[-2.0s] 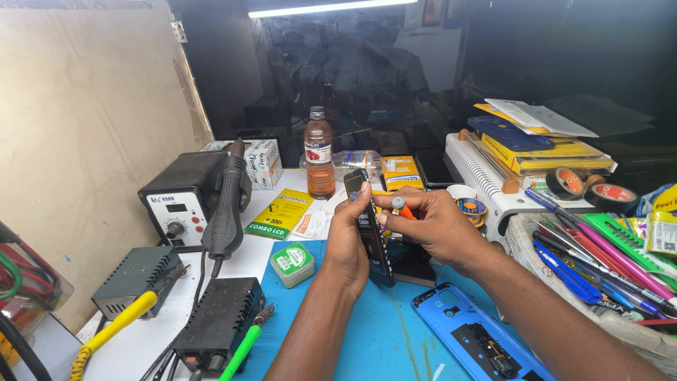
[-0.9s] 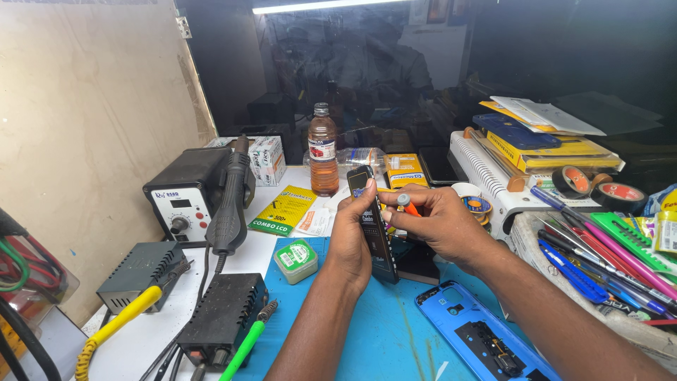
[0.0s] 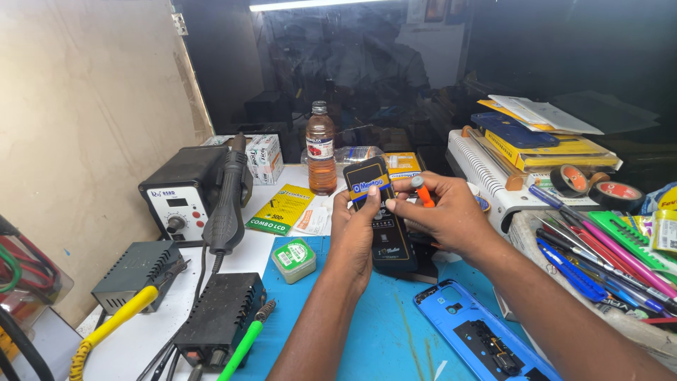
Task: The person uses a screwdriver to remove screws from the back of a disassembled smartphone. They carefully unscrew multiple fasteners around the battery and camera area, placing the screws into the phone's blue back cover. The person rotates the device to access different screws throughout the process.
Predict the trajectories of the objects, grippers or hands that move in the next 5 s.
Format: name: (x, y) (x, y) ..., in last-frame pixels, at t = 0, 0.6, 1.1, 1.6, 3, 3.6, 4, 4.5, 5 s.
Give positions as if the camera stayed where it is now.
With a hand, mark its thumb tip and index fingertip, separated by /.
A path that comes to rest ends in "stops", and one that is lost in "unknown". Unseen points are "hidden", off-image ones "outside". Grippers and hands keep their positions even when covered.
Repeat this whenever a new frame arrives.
opened black smartphone: (383, 217) (372, 218) (369, 236) (368, 230) (408, 250) (415, 257) stops
orange-handled screwdriver: (425, 196) (469, 265) (487, 322) (422, 165) (437, 186) (440, 183) (449, 152) (435, 165) (435, 164)
left hand: (376, 185)/(368, 187) (362, 187)/(361, 188) (335, 169)/(372, 194) (321, 174)/(378, 195) (370, 182)/(435, 199) (372, 194)/(439, 221) stops
right hand: (391, 206)/(390, 192) (438, 279)/(449, 267) (469, 340)/(485, 331) (405, 163)/(409, 183) (399, 199)/(402, 197) (415, 176)/(411, 184) (450, 138)/(468, 120) (429, 158)/(457, 142) (430, 158)/(457, 139)

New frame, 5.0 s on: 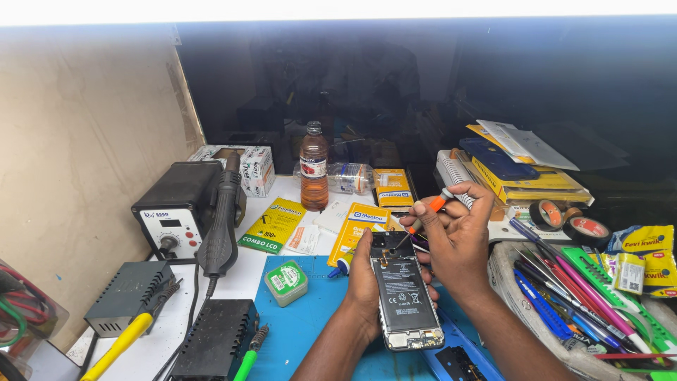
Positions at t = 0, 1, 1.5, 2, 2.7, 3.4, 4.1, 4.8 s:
opened black smartphone: (404, 291) (409, 297) (409, 297) (408, 297) (406, 296) (407, 296) (404, 293) (339, 255)
orange-handled screwdriver: (427, 213) (429, 212) (429, 212) (422, 211) (415, 214) (422, 215) (416, 210) (445, 212)
left hand: (362, 228)/(427, 258) (373, 230)/(432, 266) (374, 230)/(432, 266) (374, 232)/(431, 266) (371, 231)/(431, 268) (372, 230)/(431, 266) (369, 231)/(429, 263) (286, 220)/(346, 218)
right hand: (423, 207)/(448, 190) (425, 203)/(451, 187) (424, 205)/(451, 189) (421, 206)/(439, 188) (421, 203)/(435, 192) (419, 207)/(439, 193) (422, 207)/(435, 192) (439, 220)/(433, 200)

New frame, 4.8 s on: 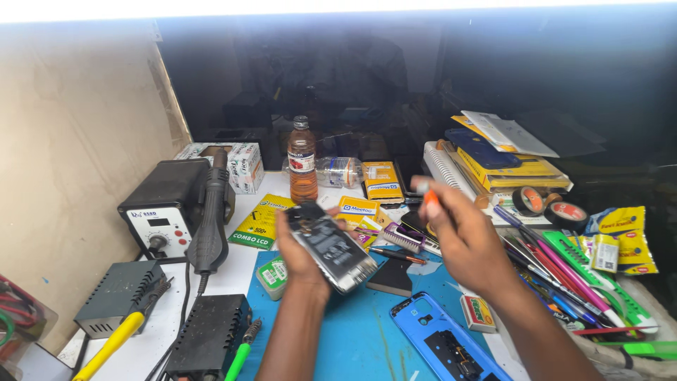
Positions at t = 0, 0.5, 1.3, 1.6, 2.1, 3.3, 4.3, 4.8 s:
opened black smartphone: (329, 247) (307, 243) stops
orange-handled screwdriver: (429, 201) (510, 367) (513, 367) (505, 362) (505, 363) (524, 372) (531, 373) (444, 330)
small black plastic phone part: (463, 357) (458, 358) hidden hidden (459, 343) (482, 353) (486, 332) (412, 321)
left hand: (275, 213)/(335, 210) (248, 215)/(306, 213) stops
right hand: (424, 209)/(418, 189) outside/(492, 375) (483, 366)/(497, 360) (479, 363)/(491, 349) (471, 365)/(489, 357) (479, 358)/(484, 346) (490, 357)/(500, 351) (432, 330)/(412, 306)

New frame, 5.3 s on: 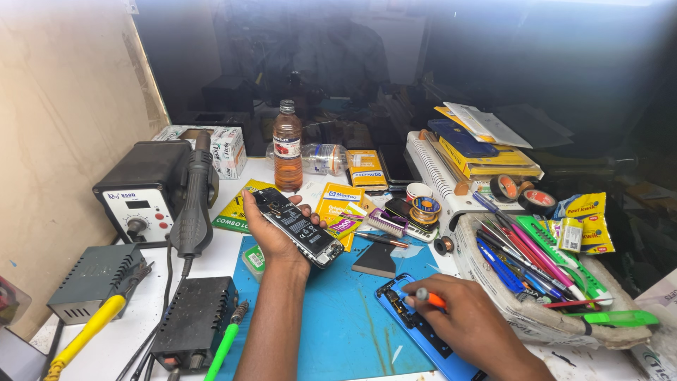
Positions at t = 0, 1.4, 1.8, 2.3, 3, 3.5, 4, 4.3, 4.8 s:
orange-handled screwdriver: (435, 300) (396, 296) (396, 292) (410, 253) (407, 260) (401, 261) (423, 250) (437, 264) (476, 282)
right hand: (416, 305)/(406, 288) (398, 305)/(395, 298) (398, 307)/(394, 296) (407, 258)/(414, 225) (399, 268)/(417, 244) (385, 282)/(395, 273) (406, 269)/(407, 267) (417, 285)/(423, 288) (470, 304)/(451, 297)

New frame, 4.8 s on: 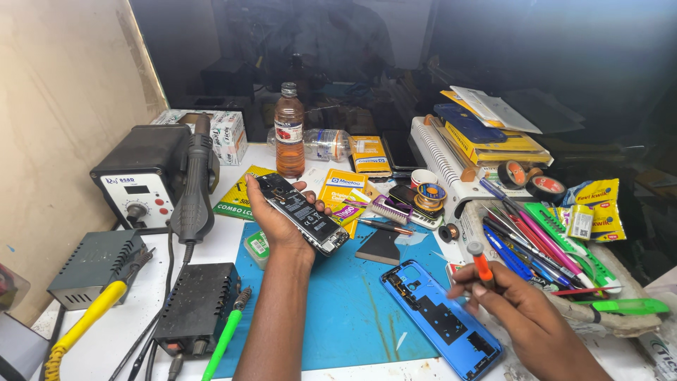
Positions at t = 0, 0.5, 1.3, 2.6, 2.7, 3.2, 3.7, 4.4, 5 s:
opened black smartphone: (300, 213) (303, 212) (353, 229) (376, 241) (378, 241) stops
orange-handled screwdriver: (483, 269) (452, 326) (386, 150) (380, 190) (379, 191) (375, 185) (407, 141) (389, 154) (389, 153)
left hand: (245, 179)/(299, 184) (248, 178)/(304, 183) (312, 171)/(370, 193) (334, 186)/(389, 210) (333, 187)/(391, 209) stops
right hand: (477, 291)/(458, 284) (463, 341)/(448, 320) (371, 159)/(373, 159) (389, 193)/(373, 187) (388, 196)/(372, 189) (374, 195)/(376, 184) (398, 146)/(422, 121) (383, 163)/(404, 128) (381, 163)/(403, 128)

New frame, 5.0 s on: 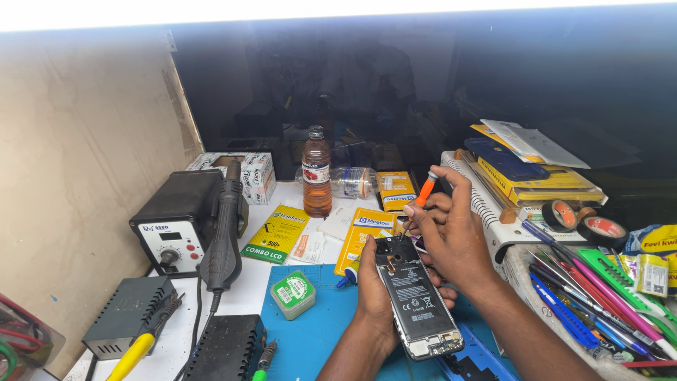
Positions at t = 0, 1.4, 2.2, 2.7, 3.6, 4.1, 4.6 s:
opened black smartphone: (416, 297) (415, 299) (416, 298) (416, 297) (402, 285) (379, 275) (363, 273)
orange-handled screwdriver: (421, 199) (419, 204) (427, 203) (428, 204) (505, 266) outside outside
blue phone back cover: (477, 361) (477, 361) (477, 361) (477, 361) (477, 361) outside outside
left hand: (364, 238)/(428, 261) (368, 239)/(432, 262) (368, 237)/(434, 262) (368, 236)/(433, 263) (357, 230)/(417, 253) (327, 229)/(390, 239) (309, 233)/(372, 236)
right hand: (414, 210)/(436, 173) (422, 200)/(433, 180) (424, 197)/(442, 180) (421, 201)/(441, 182) (479, 279)/(501, 281) outside outside

